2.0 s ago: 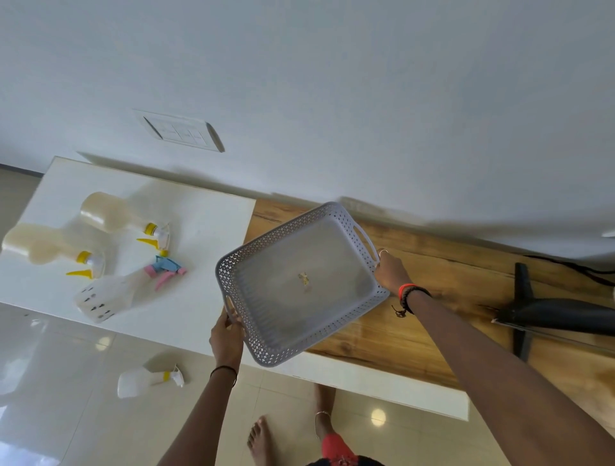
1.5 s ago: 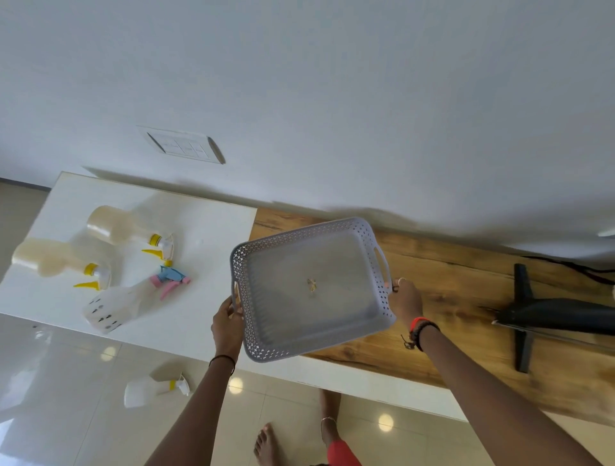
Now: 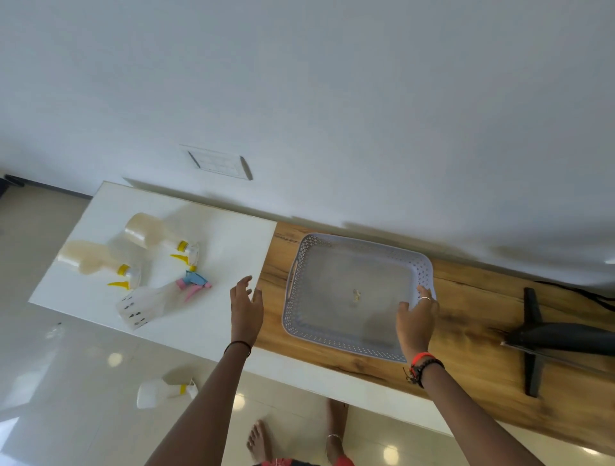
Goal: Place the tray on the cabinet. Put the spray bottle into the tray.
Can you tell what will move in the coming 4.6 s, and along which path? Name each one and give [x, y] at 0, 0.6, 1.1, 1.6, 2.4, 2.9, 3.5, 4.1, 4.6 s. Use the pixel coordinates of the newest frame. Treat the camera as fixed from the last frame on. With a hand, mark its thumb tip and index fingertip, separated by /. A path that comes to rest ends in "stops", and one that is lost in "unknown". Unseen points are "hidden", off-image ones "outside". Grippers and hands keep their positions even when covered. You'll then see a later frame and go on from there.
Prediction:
spray bottle with blue and pink head: [157, 302] [157, 302] [157, 302] [158, 296] [250, 270] [319, 256] [327, 256] stops
left hand: [257, 289]/[252, 277] [146, 307]/[141, 297] [146, 316]/[127, 289] [154, 319]/[138, 294] [243, 301]/[230, 258] [315, 281]/[307, 242] [328, 272]/[316, 242] [322, 274]/[310, 240] [246, 268]/[241, 251]
right hand: [409, 305]/[419, 289] [243, 296]/[251, 295] [170, 314]/[171, 309] [169, 310]/[164, 305] [260, 269]/[252, 265] [329, 260]/[332, 252] [336, 259]/[342, 256] [342, 267]/[341, 270] [300, 278]/[296, 279]

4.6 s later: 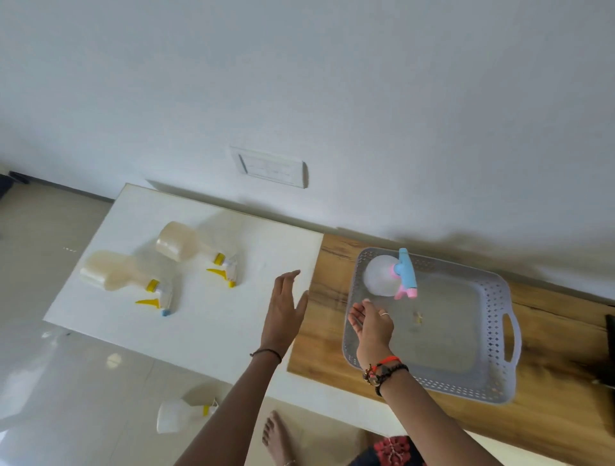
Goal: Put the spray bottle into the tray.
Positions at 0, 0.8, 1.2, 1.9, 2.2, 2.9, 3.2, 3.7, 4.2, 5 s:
cream spray bottle with yellow nozzle: [191, 247] [191, 247] [190, 244] [223, 276] [275, 301] [420, 357] [441, 324] [444, 292] [446, 291] [451, 292]
left hand: [306, 292]/[299, 272] [171, 262]/[177, 220] [180, 259]/[183, 224] [235, 302]/[204, 270] [285, 334]/[250, 287] [441, 398]/[403, 335] [458, 359]/[424, 314] [458, 320]/[433, 281] [459, 316]/[434, 282] [418, 371]/[407, 351]
right hand: [364, 304]/[362, 304] [204, 258]/[208, 250] [200, 253]/[201, 240] [237, 277]/[234, 277] [287, 293]/[277, 297] [447, 356]/[436, 346] [469, 326]/[462, 317] [472, 295]/[465, 288] [471, 292]/[463, 284] [441, 353]/[433, 354]

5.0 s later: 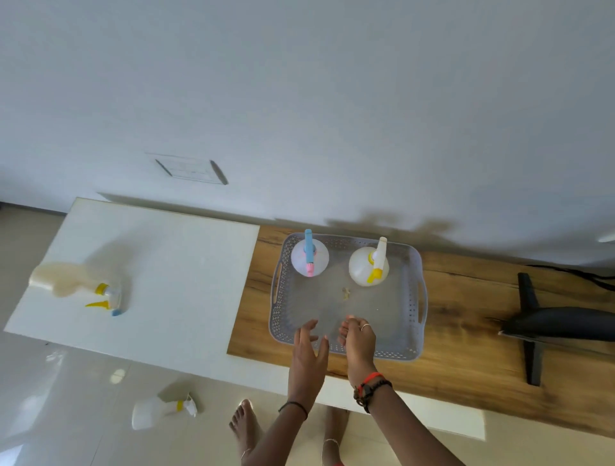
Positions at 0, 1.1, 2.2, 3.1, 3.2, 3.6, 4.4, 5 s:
cream spray bottle with yellow trigger and blue nozzle: [73, 282] [73, 282] [89, 296] [181, 327] [211, 328] [285, 317] [306, 311] [304, 307]
left hand: [325, 337]/[318, 321] [51, 342]/[48, 328] [51, 309]/[63, 277] [189, 356]/[168, 312] [215, 361]/[194, 311] [288, 352]/[270, 298] [302, 332]/[290, 289] [304, 332]/[285, 291]
right hand: [352, 320]/[344, 321] [118, 298]/[116, 299] [101, 285]/[97, 290] [185, 313]/[192, 311] [217, 316]/[218, 312] [297, 308]/[299, 301] [315, 308]/[317, 303] [320, 315]/[323, 310]

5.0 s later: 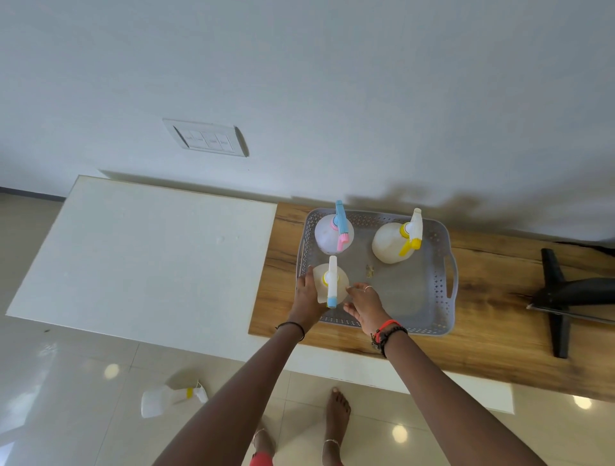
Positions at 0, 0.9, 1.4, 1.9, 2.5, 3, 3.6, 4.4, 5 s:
white spray bottle with yellow collar: [167, 399] [167, 399] [167, 399] [167, 399] [173, 400] [154, 408] [115, 449] [209, 431] [393, 369]
left hand: [332, 309]/[310, 268] [210, 387]/[213, 374] [94, 447]/[103, 440] [143, 416]/[142, 401] [168, 417]/[164, 389] [157, 432]/[146, 398] outside/[88, 423] outside/[192, 397] [401, 414]/[375, 336]
right hand: [348, 291]/[348, 287] [289, 369]/[289, 363] [172, 424]/[174, 418] [166, 417]/[172, 413] [175, 413]/[182, 408] [163, 403]/[160, 410] [120, 432]/[122, 430] [225, 423]/[225, 411] [412, 373]/[408, 358]

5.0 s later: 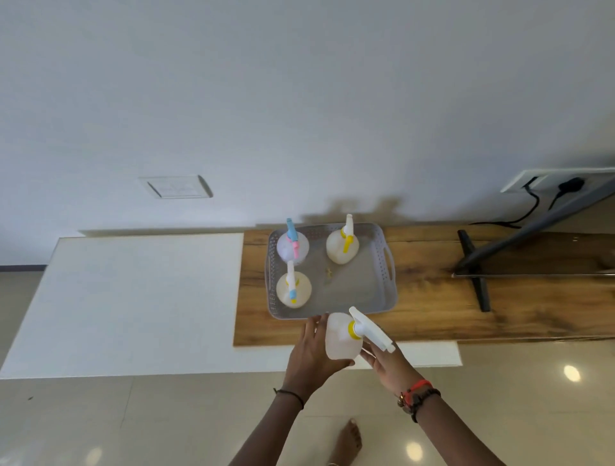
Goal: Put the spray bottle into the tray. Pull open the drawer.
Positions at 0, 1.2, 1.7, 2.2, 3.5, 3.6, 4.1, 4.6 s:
white spray bottle with yellow collar: [346, 334] [353, 280] stops
white cabinet drawer: [410, 327] [410, 327] [410, 327] [410, 327] [410, 327] [410, 327] [410, 327] [345, 371]
left hand: [355, 365]/[329, 314] [356, 299]/[347, 266] [353, 295]/[339, 263] [348, 293]/[334, 267] [335, 393]/[326, 380] [328, 394]/[319, 383] [316, 394]/[307, 384] [321, 389]/[313, 379]
right hand: [361, 335]/[354, 324] [365, 286]/[365, 280] [363, 284]/[363, 279] [361, 286]/[363, 281] [448, 389]/[445, 387] [449, 392]/[444, 382] [441, 384]/[455, 368] [451, 390]/[460, 367]

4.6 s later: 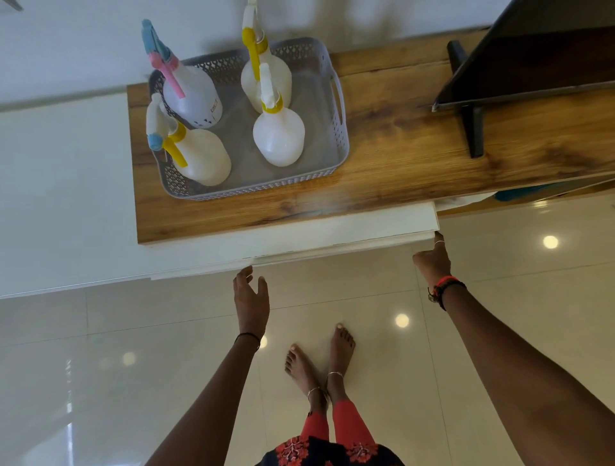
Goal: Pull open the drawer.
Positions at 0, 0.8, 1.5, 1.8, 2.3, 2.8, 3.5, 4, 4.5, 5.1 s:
white cabinet drawer: [298, 258] [297, 269] [297, 287] [298, 301] [299, 319] [302, 333] [304, 343] [304, 343] [301, 348] [301, 348]
left hand: [260, 279]/[252, 269] [268, 306]/[264, 270] [265, 337]/[267, 298] [269, 358]/[270, 320] [270, 392]/[273, 353] [271, 420]/[278, 379] [271, 427]/[282, 409] [271, 431]/[282, 409] [238, 378]/[250, 354] [132, 199]/[130, 182]
right hand: [424, 261]/[437, 234] [341, 292]/[332, 259] [338, 316]/[324, 284] [340, 337]/[329, 305] [347, 369]/[333, 336] [350, 394]/[336, 361] [353, 420]/[346, 407] [356, 417]/[344, 403] [347, 349]/[339, 344] [358, 161]/[352, 158]

